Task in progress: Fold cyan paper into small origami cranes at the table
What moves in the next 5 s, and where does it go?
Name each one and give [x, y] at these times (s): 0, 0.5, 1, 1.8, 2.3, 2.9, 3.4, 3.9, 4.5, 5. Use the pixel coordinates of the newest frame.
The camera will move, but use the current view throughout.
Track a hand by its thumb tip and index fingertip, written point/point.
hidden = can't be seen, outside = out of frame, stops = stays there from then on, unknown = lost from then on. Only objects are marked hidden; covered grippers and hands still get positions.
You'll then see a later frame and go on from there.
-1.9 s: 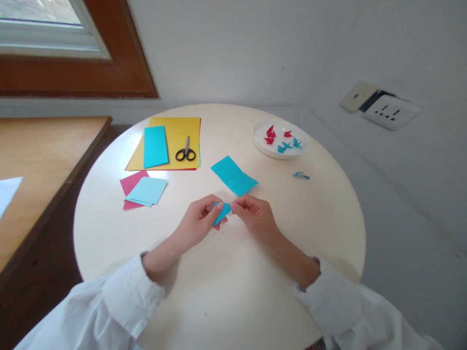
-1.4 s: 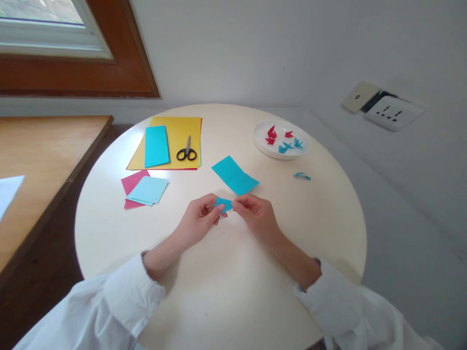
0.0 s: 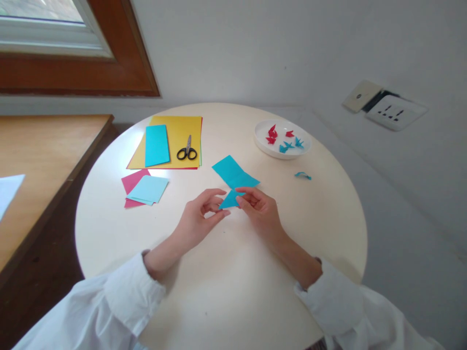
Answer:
left hand: [230, 211]/[225, 196] [227, 207]/[225, 201] [224, 207]/[224, 201] [224, 208]/[225, 206] [227, 211]/[225, 209] [226, 207]/[226, 208] [225, 206]/[225, 209] [228, 206]/[226, 208] [228, 205]/[226, 211] [233, 205]/[218, 207]
right hand: [235, 197]/[235, 192] [228, 207]/[227, 196] [229, 206]/[227, 196] [231, 208]/[227, 197] [232, 207]/[229, 203] [230, 208]/[230, 203] [230, 207]/[228, 205] [230, 203]/[230, 205] [233, 201]/[234, 204] [234, 202]/[235, 205]

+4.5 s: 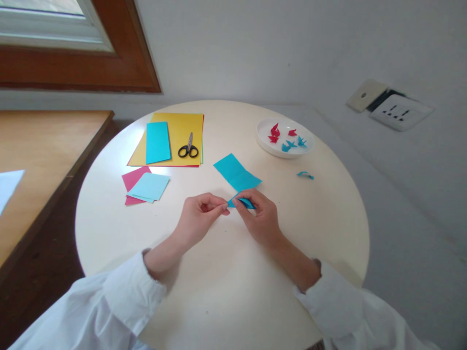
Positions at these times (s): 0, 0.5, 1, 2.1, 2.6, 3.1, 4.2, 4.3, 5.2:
small folded cyan paper: [238, 202] [239, 203] [239, 204] [239, 206] [239, 205] [239, 205] [231, 202] [229, 201] [221, 204]
left hand: [230, 204]/[227, 210] [234, 204]/[219, 206] [234, 204]/[220, 203] [233, 205]/[223, 204] [233, 207]/[221, 205] [234, 207]/[220, 206] [230, 204]/[216, 206] [229, 203]/[216, 204] [226, 204]/[227, 201]
right hand: [235, 200]/[235, 203] [236, 201]/[237, 204] [235, 203]/[236, 204] [232, 205]/[233, 206] [232, 204]/[233, 204] [232, 204]/[233, 204] [235, 202]/[229, 198] stops

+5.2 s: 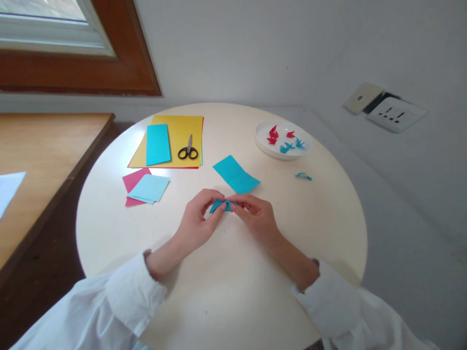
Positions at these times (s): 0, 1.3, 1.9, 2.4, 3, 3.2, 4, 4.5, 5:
small folded cyan paper: [220, 205] [216, 204] [218, 203] [214, 205] [213, 205] [213, 204] [214, 201] [213, 200] [211, 198]
left hand: [225, 205]/[226, 202] [224, 204]/[226, 203] [223, 204]/[227, 201] [225, 203]/[223, 206] [224, 201]/[222, 203] [224, 202]/[220, 200] [225, 199]/[215, 192] [223, 198]/[212, 191] [222, 195]/[211, 189]
right hand: [229, 205]/[226, 200] [232, 207]/[229, 205] [232, 206]/[234, 203] [228, 207]/[231, 209] [226, 206]/[230, 208] [226, 205]/[230, 208] [227, 204]/[231, 206] [227, 203]/[234, 203] [225, 203]/[232, 200]

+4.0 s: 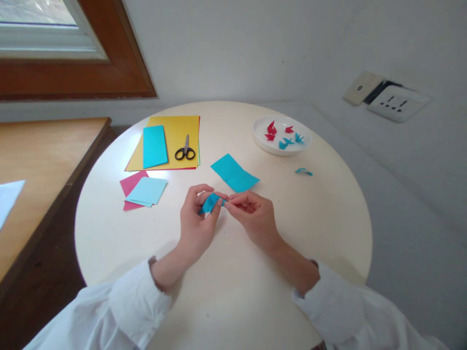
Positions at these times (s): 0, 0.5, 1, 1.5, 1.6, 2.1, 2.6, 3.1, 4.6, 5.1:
small folded cyan paper: [212, 202] [210, 201] [209, 199] [208, 200] [208, 199] [212, 201] [220, 198] [221, 195] [229, 196] [229, 197]
left hand: [223, 200]/[212, 193] [221, 199]/[210, 192] [219, 195]/[208, 190] [219, 195]/[207, 190] [219, 195]/[208, 190] [223, 198]/[213, 193] [224, 203]/[216, 191] [220, 200]/[216, 207] [226, 202]/[229, 203] [229, 203]/[229, 200]
right hand: [225, 204]/[230, 206] [225, 203]/[233, 203] [224, 203]/[230, 200] [225, 202]/[231, 202] [226, 202]/[231, 201] [226, 202]/[235, 203] [230, 200]/[240, 199] [233, 200]/[237, 202] [232, 199]/[232, 197] [230, 201]/[228, 203]

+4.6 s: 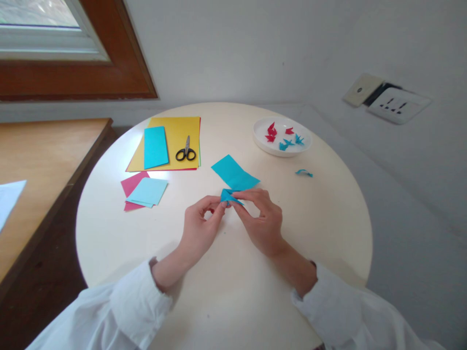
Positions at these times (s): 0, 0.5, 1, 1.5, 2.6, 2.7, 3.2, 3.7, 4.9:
small folded cyan paper: [230, 196] [230, 198] [227, 195] [225, 194] [222, 193] [223, 192] [234, 201] [236, 204] [232, 203]
left hand: [227, 203]/[229, 203] [229, 204]/[229, 200] [232, 205]/[231, 196] [232, 203]/[229, 192] [227, 203]/[227, 194] [226, 205]/[228, 194] [224, 216]/[235, 204] [224, 218]/[234, 214] [228, 207]/[231, 210]
right hand: [232, 200]/[232, 198] [231, 202]/[228, 203] [232, 201]/[221, 198] [231, 202]/[218, 197] [230, 206]/[215, 198] [229, 207]/[220, 203] [231, 200]/[230, 196] [231, 203]/[231, 200] [229, 205]/[229, 208]

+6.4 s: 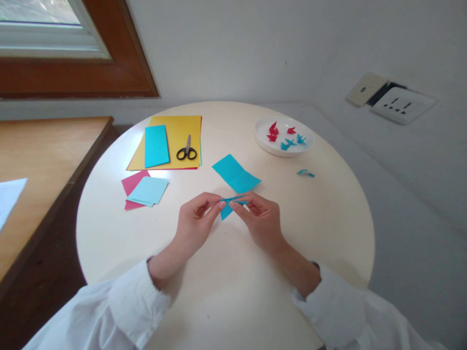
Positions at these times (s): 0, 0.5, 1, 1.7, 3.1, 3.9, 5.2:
left hand: [228, 202]/[224, 206] [226, 203]/[224, 208] [224, 199]/[221, 205] [225, 198]/[220, 202] [233, 203]/[224, 204] [238, 212]/[223, 207] [234, 205]/[231, 212]
right hand: [230, 203]/[231, 204] [231, 202]/[235, 206] [234, 197]/[241, 199] [234, 199]/[239, 198] [233, 197]/[235, 204] [226, 203]/[227, 208] [234, 197]/[236, 204]

